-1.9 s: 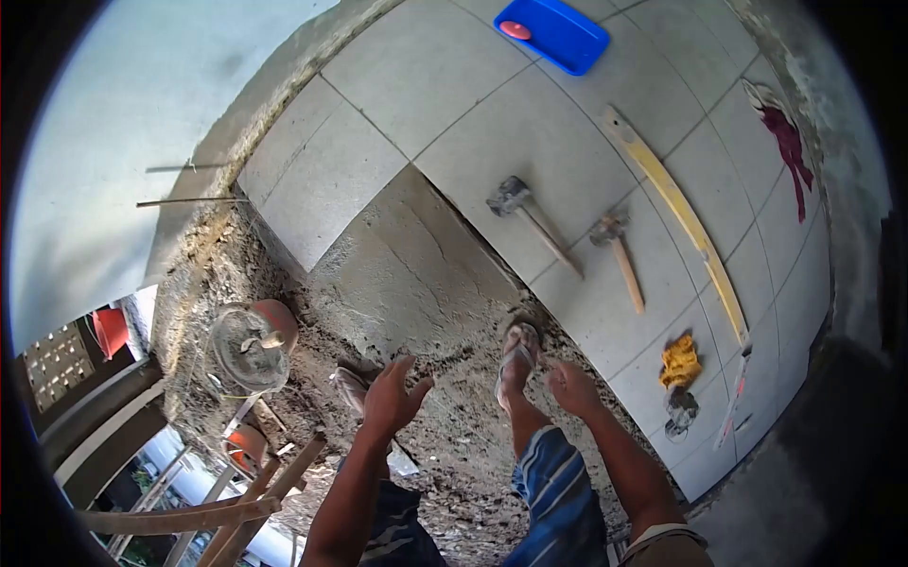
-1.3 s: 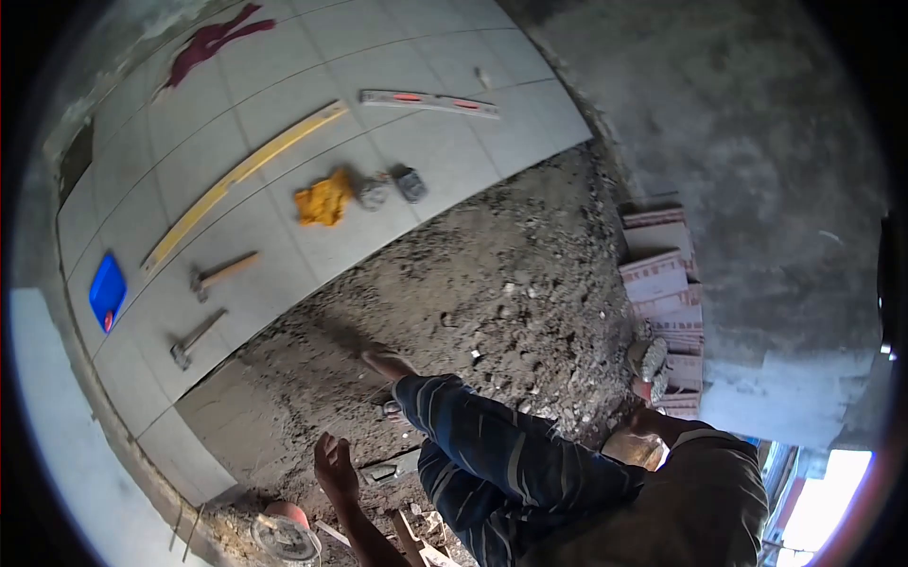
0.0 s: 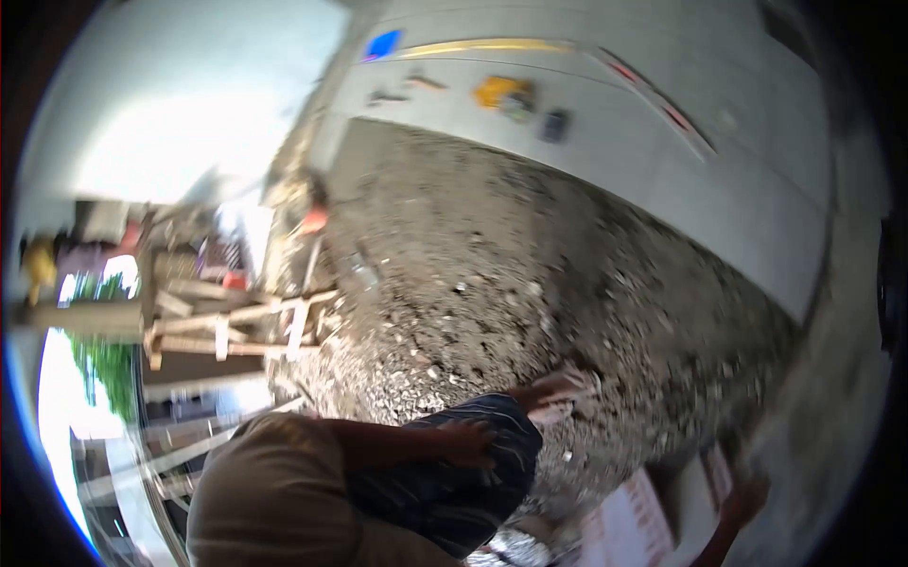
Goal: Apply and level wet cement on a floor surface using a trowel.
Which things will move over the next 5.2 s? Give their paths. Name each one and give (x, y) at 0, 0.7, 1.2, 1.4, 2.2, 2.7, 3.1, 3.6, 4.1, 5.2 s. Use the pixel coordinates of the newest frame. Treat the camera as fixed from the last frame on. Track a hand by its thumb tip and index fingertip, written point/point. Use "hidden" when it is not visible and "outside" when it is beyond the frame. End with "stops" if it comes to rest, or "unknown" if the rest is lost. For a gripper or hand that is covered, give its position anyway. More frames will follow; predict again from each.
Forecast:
left hand: (489, 469)/(493, 432) (530, 504)/(536, 469) (522, 512)/(524, 474) (523, 512)/(525, 472) (530, 513)/(530, 476) (535, 522)/(530, 487) (516, 520)/(513, 498) (447, 508)/(467, 485) (387, 434)/(406, 423) (305, 328)/(315, 327)
right hand: (740, 488)/(757, 476) (745, 494)/(767, 474) (745, 494)/(770, 474) (748, 494)/(774, 473) (749, 488)/(773, 472) (685, 512)/(688, 514) (593, 562)/outside (542, 484)/(563, 485) (391, 411)/(416, 379) (309, 361)/(338, 353)

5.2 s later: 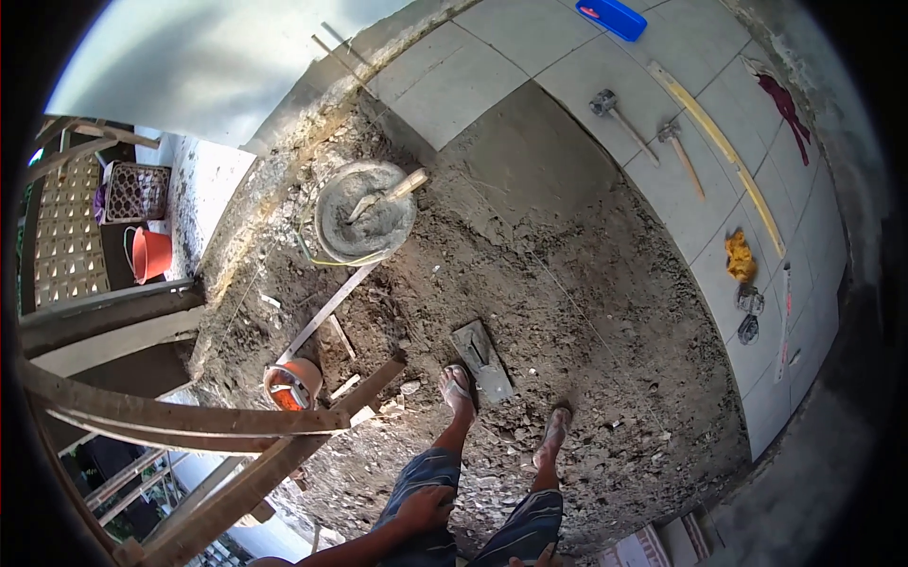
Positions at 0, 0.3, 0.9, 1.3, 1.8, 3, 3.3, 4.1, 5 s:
rectangular cement trowel: (482, 361) (482, 361) (482, 361) (485, 367) (589, 310) (486, 122) (435, 172) (484, 131) (480, 128)
left hand: (456, 509)/(452, 491) (434, 511)/(431, 483) (435, 513)/(426, 485) (425, 501)/(419, 476) (434, 456)/(422, 433) (374, 323)/(363, 312) (372, 319)/(361, 311) (374, 305)/(363, 297) (369, 296)/(360, 287)
right hand: (509, 561)/(552, 542) (488, 556)/(531, 540) (490, 392)/(472, 406) (490, 371)/(485, 373) (587, 316)/(588, 326) (465, 132)/(467, 137) (402, 191)/(409, 191) (460, 138)/(470, 145) (453, 132)/(462, 140)

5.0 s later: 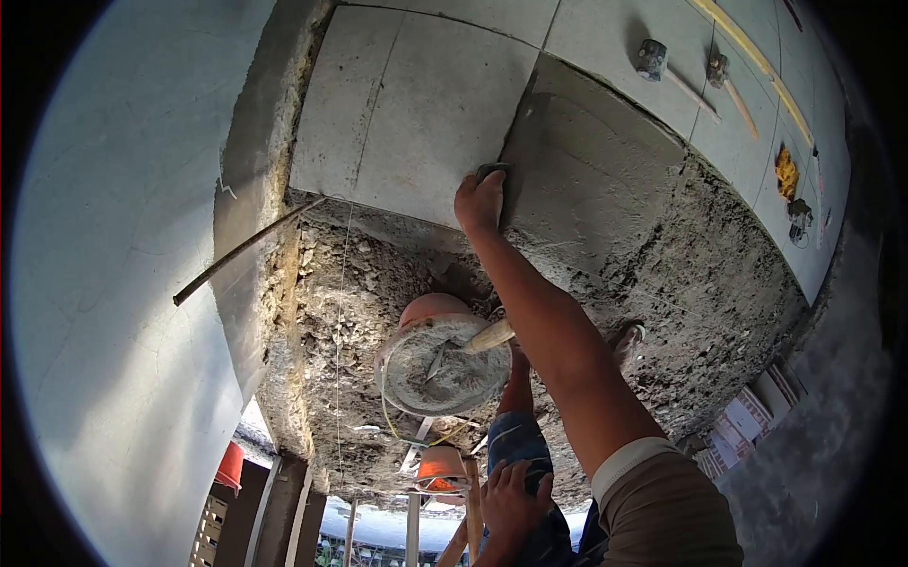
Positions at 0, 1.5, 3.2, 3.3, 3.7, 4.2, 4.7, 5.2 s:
rectangular cement trowel: (511, 159) (527, 157) (564, 165) (578, 171) (601, 183) (684, 224) (612, 200) (699, 279)
right hand: (468, 173)/(485, 176) (480, 170)/(488, 173) (541, 190)/(549, 193) (551, 194)/(556, 197) (574, 209)/(570, 211) (651, 234)/(644, 238) (579, 219)/(586, 205) (664, 289)/(670, 283)

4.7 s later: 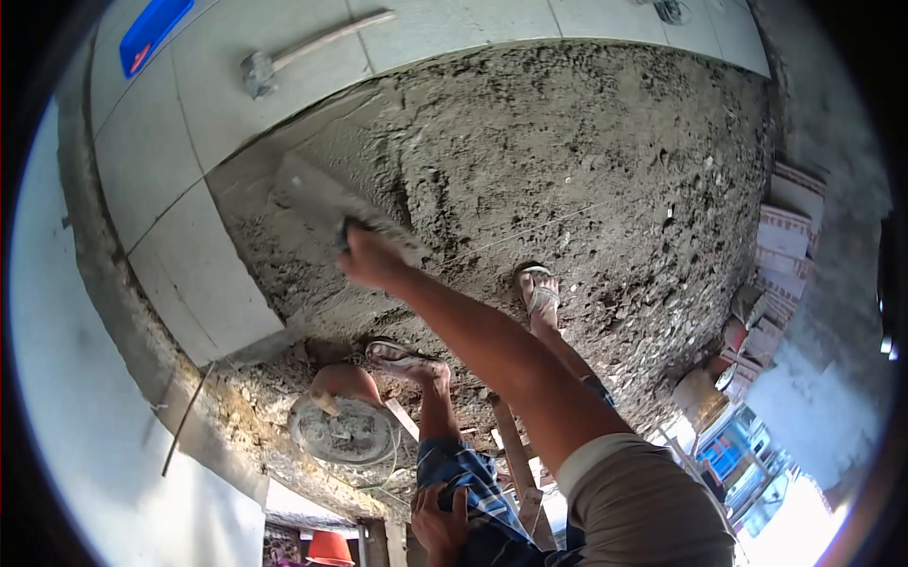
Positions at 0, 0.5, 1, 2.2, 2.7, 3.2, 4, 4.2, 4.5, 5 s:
rectangular cement trowel: (345, 215) (530, 186) (608, 282) (619, 330) stops
cement-coated beige bucket with orange rim: (748, 303) (748, 303) (748, 303) (748, 303) (748, 303) (747, 308) (717, 329) (627, 280) (440, 267) (475, 206)
left hand: (464, 489)/(446, 486) (442, 491)/(424, 487) (463, 480)/(448, 480) (636, 426)/(627, 415) (714, 402)/(703, 403) (704, 431)/(697, 433) (619, 322)/(606, 301) (494, 319)/(523, 276) (335, 319)/(385, 299) (506, 222)/(503, 203)
right hand: (344, 251)/(352, 226) (502, 229)/(514, 211) (600, 314)/(608, 295) (693, 455)/(690, 460) (747, 323)/(748, 321) (749, 311)/(747, 311) (764, 315)/(767, 321) (721, 289)/(717, 297) (517, 233)/(542, 248) (547, 171)/(562, 175)

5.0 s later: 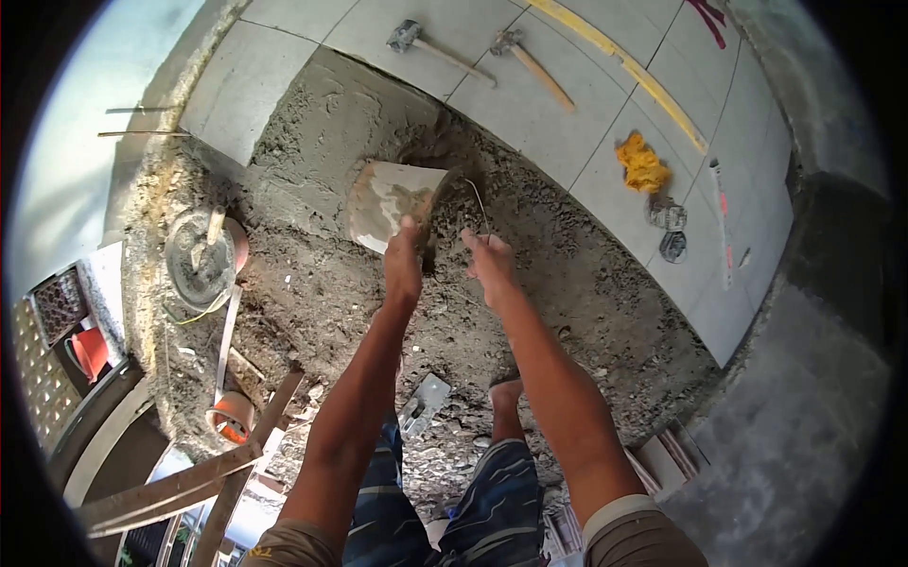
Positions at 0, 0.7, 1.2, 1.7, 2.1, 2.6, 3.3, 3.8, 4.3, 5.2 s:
rectangular cement trowel: (423, 404) (423, 404) (423, 404) (423, 404) (423, 404) (423, 404) (423, 404) (423, 404) (422, 406) (442, 217)
cement-coated beige bucket with orange rim: (400, 208) (458, 238) (451, 231) (402, 209) (520, 300) (519, 279) (520, 498) (493, 511) stops
left hand: (403, 223)/(417, 227) (529, 269)/(520, 258) (402, 190)/(401, 191) (363, 165)/(365, 177) (562, 297)/(546, 253) (554, 255)/(535, 247) (393, 368)/(385, 350) (402, 444)/(397, 443) (417, 425)/(410, 403) (312, 301)/(317, 287)
right hand: (455, 231)/(463, 247) (532, 252)/(535, 263) (522, 240)/(533, 248) (499, 234)/(512, 234) (586, 315)/(583, 308) (584, 320)/(576, 321) (534, 501)/(557, 504) (429, 429)/(437, 427) (408, 421)/(420, 419) (446, 214)/(454, 233)

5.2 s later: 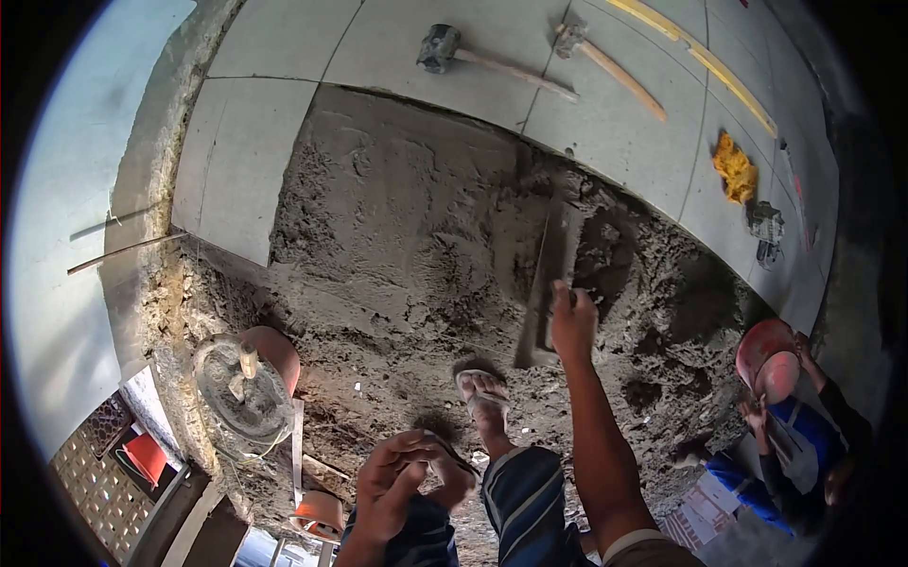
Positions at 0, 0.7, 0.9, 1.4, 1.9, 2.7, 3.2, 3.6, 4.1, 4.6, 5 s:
rectangular cement trowel: (549, 283) (519, 291) (496, 311) (506, 331) (609, 433) (637, 413) (629, 365) (661, 369) (694, 401) (626, 326) (601, 295)
left hand: (424, 463)/(421, 434) (401, 375)/(385, 347) (404, 394)/(387, 360) (384, 389)/(374, 358) (421, 389)/(412, 356) (434, 391)/(431, 361) (410, 379)/(405, 349) (409, 385)/(405, 359) (402, 393)/(396, 364) (419, 410)/(405, 375) (409, 414)/(392, 380)
right hand: (555, 279)/(563, 297) (524, 289)/(548, 287) (504, 310)/(529, 305) (515, 353)/(539, 346) (608, 432)/(598, 428) (650, 410)/(638, 406) (635, 366)/(621, 363) (666, 365)/(649, 360) (707, 400)/(696, 395) (653, 319)/(650, 309) (609, 296)/(618, 291)

